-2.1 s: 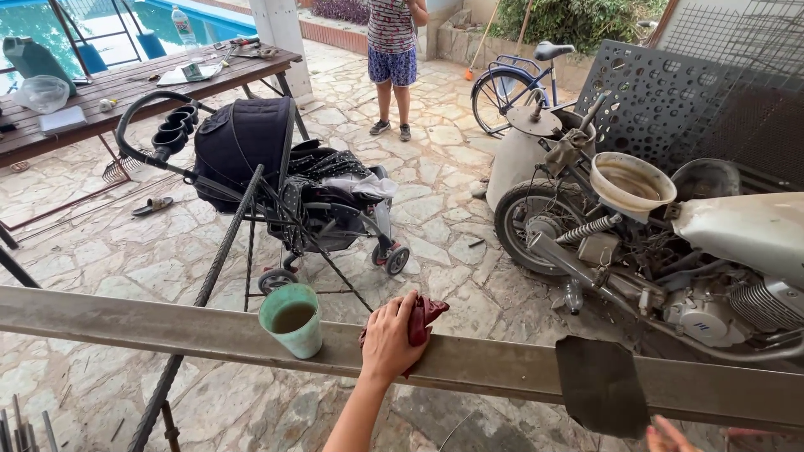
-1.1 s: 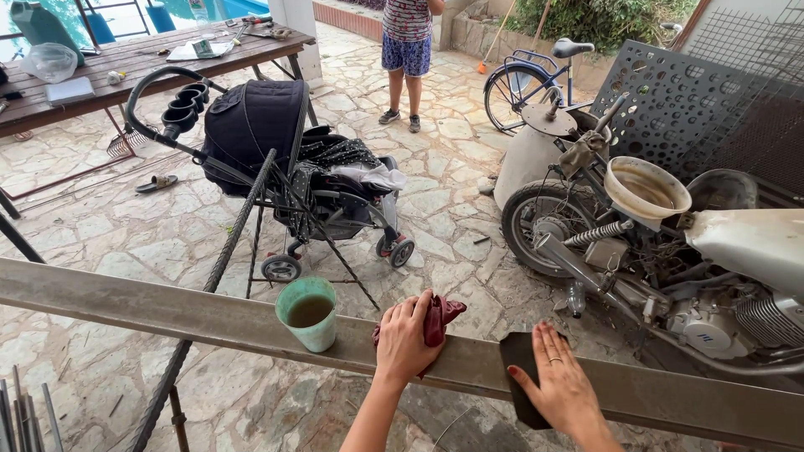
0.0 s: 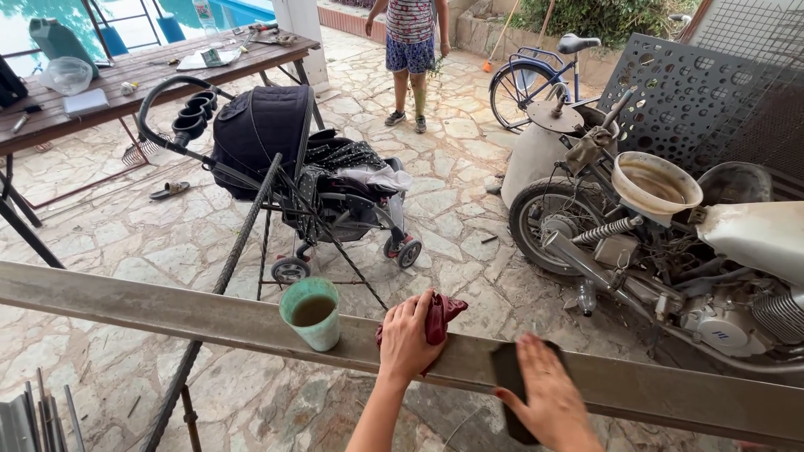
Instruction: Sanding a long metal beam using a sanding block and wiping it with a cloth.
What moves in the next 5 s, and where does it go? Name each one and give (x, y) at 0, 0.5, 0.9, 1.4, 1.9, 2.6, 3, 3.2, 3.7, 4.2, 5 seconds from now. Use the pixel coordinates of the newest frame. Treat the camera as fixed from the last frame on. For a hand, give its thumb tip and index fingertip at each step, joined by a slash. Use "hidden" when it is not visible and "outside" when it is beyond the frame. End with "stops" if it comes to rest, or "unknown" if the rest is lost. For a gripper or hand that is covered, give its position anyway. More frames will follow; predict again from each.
dark sandpaper sheet: (530, 384) (581, 391) (573, 413) (642, 402) (605, 374) (551, 368) (533, 356) (520, 388) (543, 355) (532, 356) (530, 363)
right hand: (496, 386)/(522, 339) (541, 381)/(575, 342) (532, 404)/(571, 359) (593, 382)/(644, 353) (558, 347)/(600, 326) (501, 362)/(533, 318) (480, 345)/(513, 308) (468, 398)/(493, 338) (492, 341)/(527, 309) (479, 344)/(512, 311) (477, 350)/(512, 317)

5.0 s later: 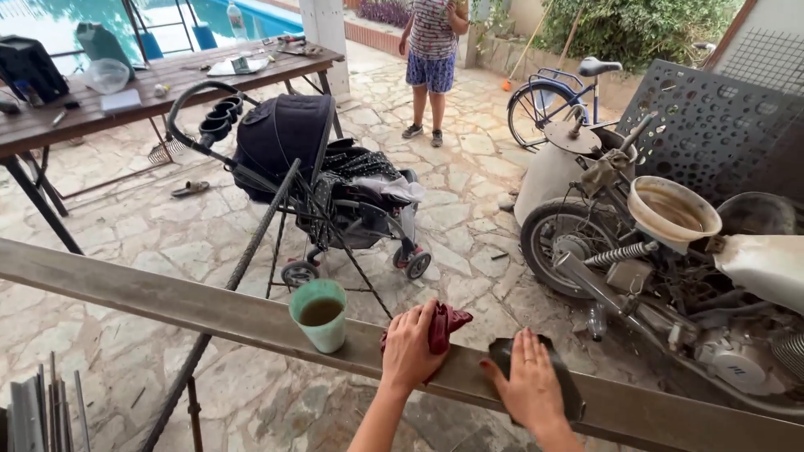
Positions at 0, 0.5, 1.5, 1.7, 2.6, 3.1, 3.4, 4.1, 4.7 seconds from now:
dark sandpaper sheet: (535, 379) (539, 377) (523, 365) (572, 385) (645, 439) (602, 430) (660, 432) (649, 431) (646, 440)
right hand: (482, 361)/(519, 331) (498, 390)/(524, 339) (471, 360)/(509, 322) (519, 369)/(559, 337) (579, 402)/(639, 380) (545, 425)/(562, 386) (615, 430)/(608, 391) (613, 426)/(607, 384) (592, 416)/(621, 382)

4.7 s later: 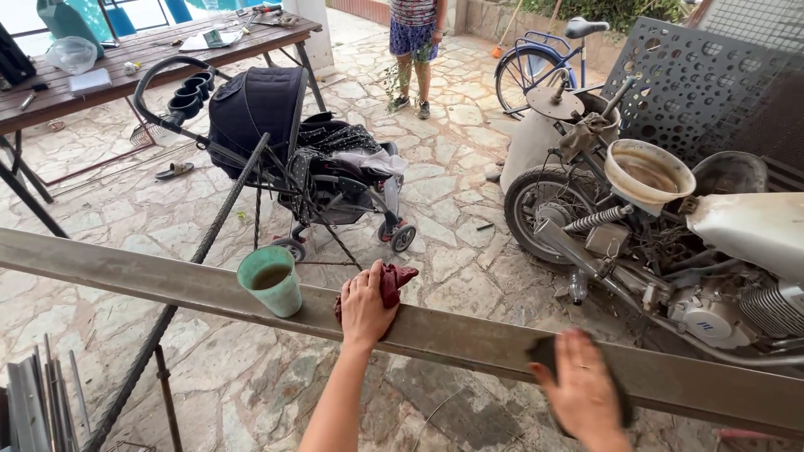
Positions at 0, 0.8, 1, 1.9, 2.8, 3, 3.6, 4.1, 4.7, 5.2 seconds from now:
dark sandpaper sheet: (579, 383) (584, 351) (614, 397) (554, 385) (481, 371) (487, 337) (463, 335) (465, 357) (460, 325) (436, 348)
dark red cloth: (387, 288) (383, 284) (379, 286) (379, 287) (384, 289) (385, 289) (391, 288) (385, 285) (383, 286) (397, 263)
left hand: (398, 298)/(378, 260) (397, 299)/(374, 265) (393, 300)/(369, 266) (392, 294)/(369, 265) (389, 301)/(374, 266) (388, 304)/(375, 266) (399, 305)/(379, 267) (394, 301)/(377, 266) (391, 301)/(374, 266) (386, 250)/(390, 243)
right hand: (533, 364)/(561, 332) (534, 328)/(577, 310) (555, 393)/(588, 351) (507, 403)/(528, 341) (440, 406)/(441, 339) (445, 355)/(454, 300) (420, 352)/(435, 297) (428, 389)/(435, 324) (414, 338)/(432, 289) (517, 328)/(508, 263)

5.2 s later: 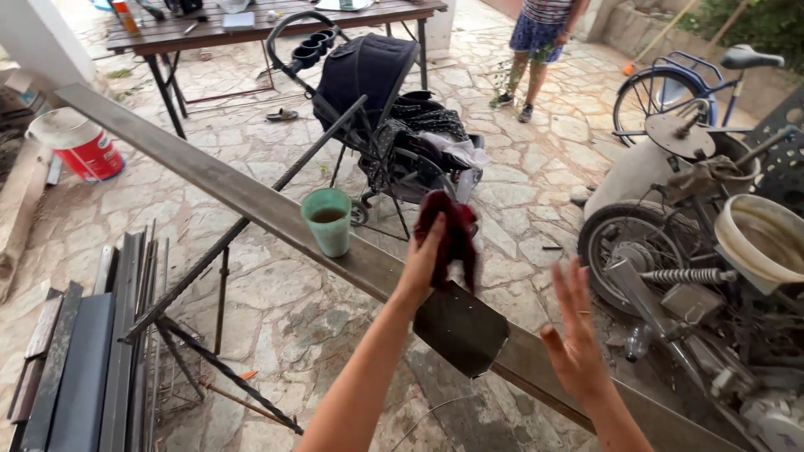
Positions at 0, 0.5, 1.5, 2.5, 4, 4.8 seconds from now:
dark sandpaper sheet: (461, 329) (461, 329) (490, 326) (426, 298) (415, 279) (413, 292)
dark red cloth: (448, 236) (710, 428) (667, 433) (667, 427) (674, 442) hidden
left hand: (442, 219)/(448, 216) (569, 367)/(556, 338) (535, 339)/(496, 299) (455, 284)/(419, 261) (459, 277)/(429, 249) (460, 299)/(427, 260)
right hand: (546, 327)/(558, 264) (725, 431)/(716, 429) (680, 402)/(696, 403) (667, 402)/(699, 401) (663, 407)/(688, 402) unknown

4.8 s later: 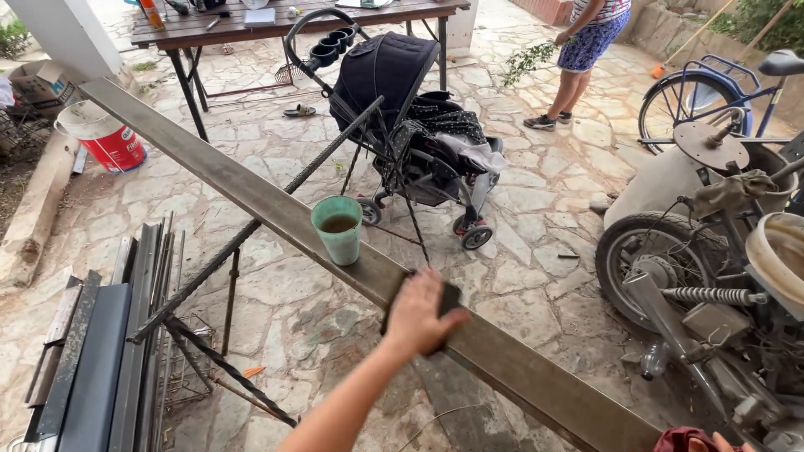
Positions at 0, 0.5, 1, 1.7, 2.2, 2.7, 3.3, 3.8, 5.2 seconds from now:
dark sandpaper sheet: (421, 310) (403, 296) (392, 289) (483, 370) (445, 346) (412, 329) (450, 319) (474, 329) (435, 317)
left hand: (470, 320)/(438, 276) (449, 303)/(425, 265) (438, 285)/(408, 252) (544, 408)/(516, 332) (508, 360)/(468, 305) (468, 334)/(428, 289) (515, 308)/(467, 276) (540, 335)/(489, 288) (494, 327)/(458, 285)

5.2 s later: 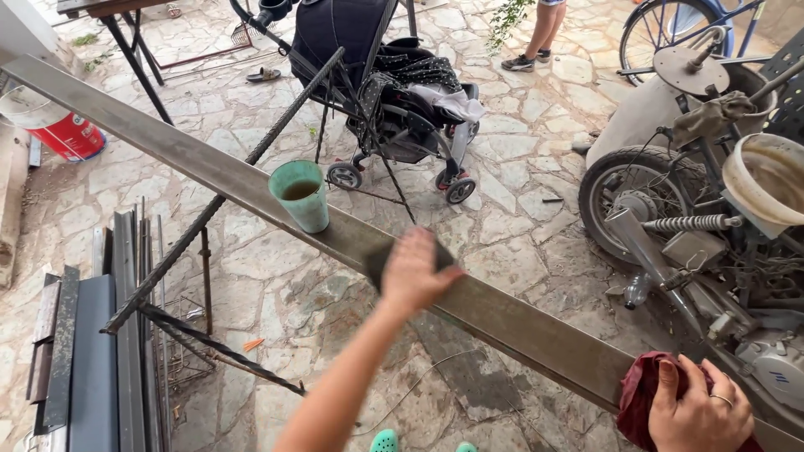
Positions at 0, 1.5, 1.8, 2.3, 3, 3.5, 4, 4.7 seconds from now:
dark sandpaper sheet: (408, 264) (531, 344) (384, 265) (394, 269) (469, 313) (412, 279) (361, 276) (519, 353)
dark red cloth: (655, 397) (656, 402) (654, 398) (652, 393) (650, 389) (650, 384) (657, 380) (655, 396)
left hand: (466, 266)/(429, 230) (613, 403)/(570, 313) (443, 267)/(401, 234) (468, 276)/(418, 232) (539, 376)/(518, 298) (489, 296)/(449, 244) (432, 280)/(385, 241) (599, 438)/(569, 333)

